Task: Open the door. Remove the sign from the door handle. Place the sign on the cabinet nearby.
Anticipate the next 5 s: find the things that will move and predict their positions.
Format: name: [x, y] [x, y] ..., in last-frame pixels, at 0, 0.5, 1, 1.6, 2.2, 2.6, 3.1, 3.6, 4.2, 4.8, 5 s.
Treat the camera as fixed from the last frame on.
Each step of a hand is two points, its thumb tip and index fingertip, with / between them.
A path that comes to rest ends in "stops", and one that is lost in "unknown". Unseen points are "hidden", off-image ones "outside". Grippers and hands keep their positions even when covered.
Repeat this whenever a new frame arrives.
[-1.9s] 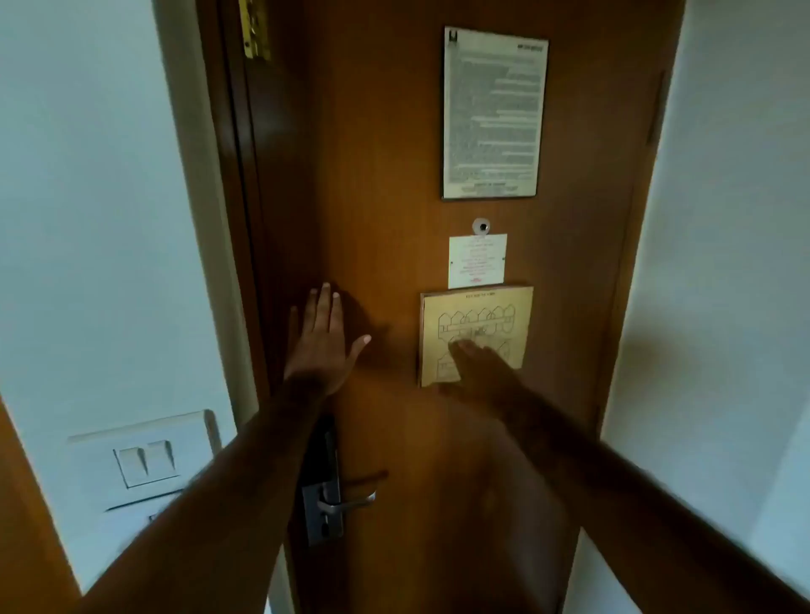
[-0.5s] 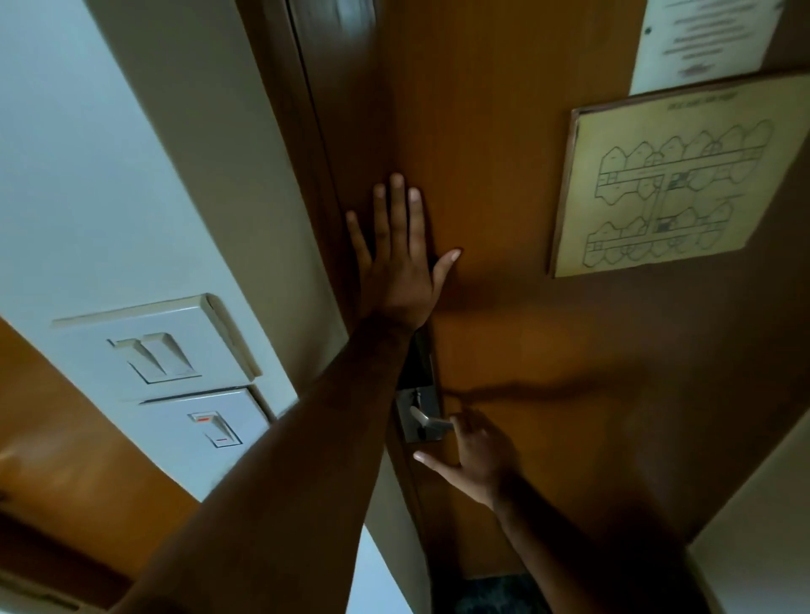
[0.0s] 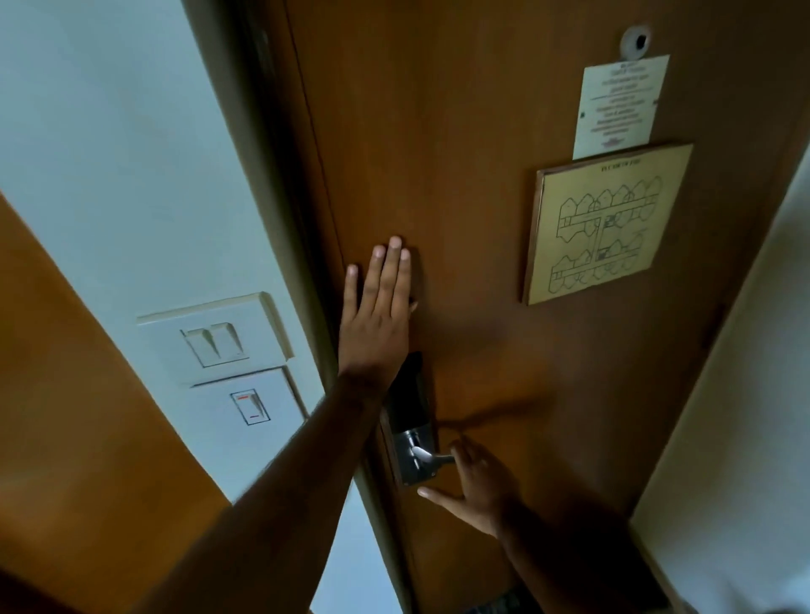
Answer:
brown wooden door: [532, 276] [568, 306] [647, 353] outside outside outside outside stops
white do-not-disturb hanger sign: hidden hidden hidden outside outside outside [772, 475] hidden hidden outside outside
left hand: [408, 294]/[398, 249] [415, 406]/[343, 355] [551, 609]/[456, 513] outside outside outside [700, 490]/[699, 441] unknown
right hand: [418, 488]/[449, 444] [464, 584]/[510, 496] outside/[609, 550] outside outside outside outside unknown

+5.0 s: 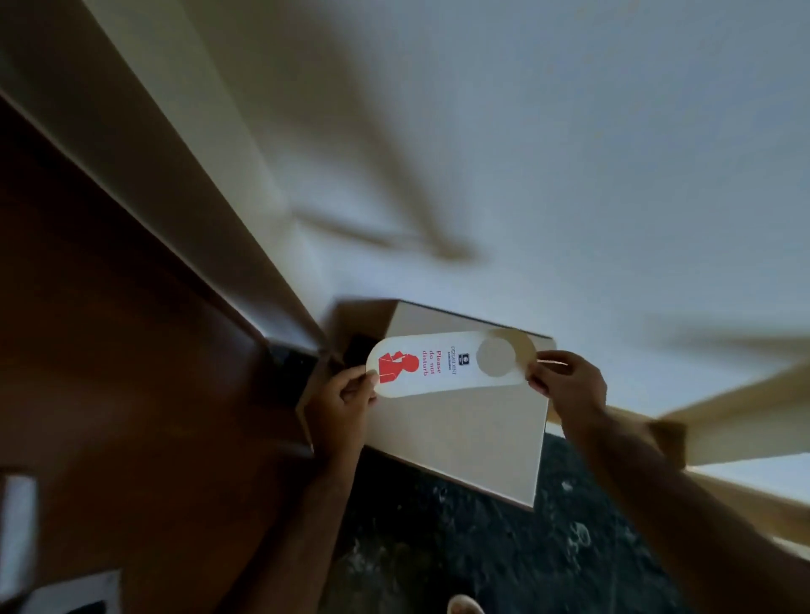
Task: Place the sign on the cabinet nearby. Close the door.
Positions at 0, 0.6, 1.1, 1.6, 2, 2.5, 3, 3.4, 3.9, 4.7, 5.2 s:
brown wooden door: [108, 354] [108, 354] [108, 354] [108, 354] [108, 354] [108, 354] [108, 354] outside outside outside outside
white do-not-disturb hanger sign: [451, 362] [453, 419] [453, 421] [453, 421] hidden hidden hidden hidden hidden hidden hidden
left hand: [372, 378]/[365, 370] [400, 429]/[394, 425] [405, 372]/[376, 348] [340, 89]/[263, 13] unknown
right hand: [530, 367]/[534, 357] [501, 426]/[507, 418] [477, 363]/[500, 329] [478, 80]/outside unknown

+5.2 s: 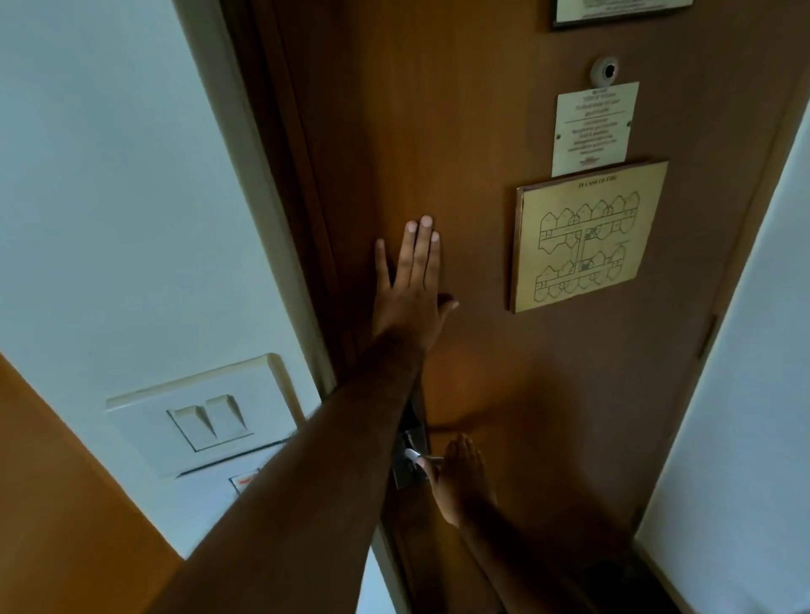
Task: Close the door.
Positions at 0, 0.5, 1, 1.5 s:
left hand: [456, 297]/[429, 230] [453, 288]/[424, 227] [450, 290]/[420, 230] [490, 261]/[427, 216]
right hand: [423, 454]/[459, 434] [416, 443]/[452, 424] [451, 406]/[482, 364] [604, 256]/[662, 191]

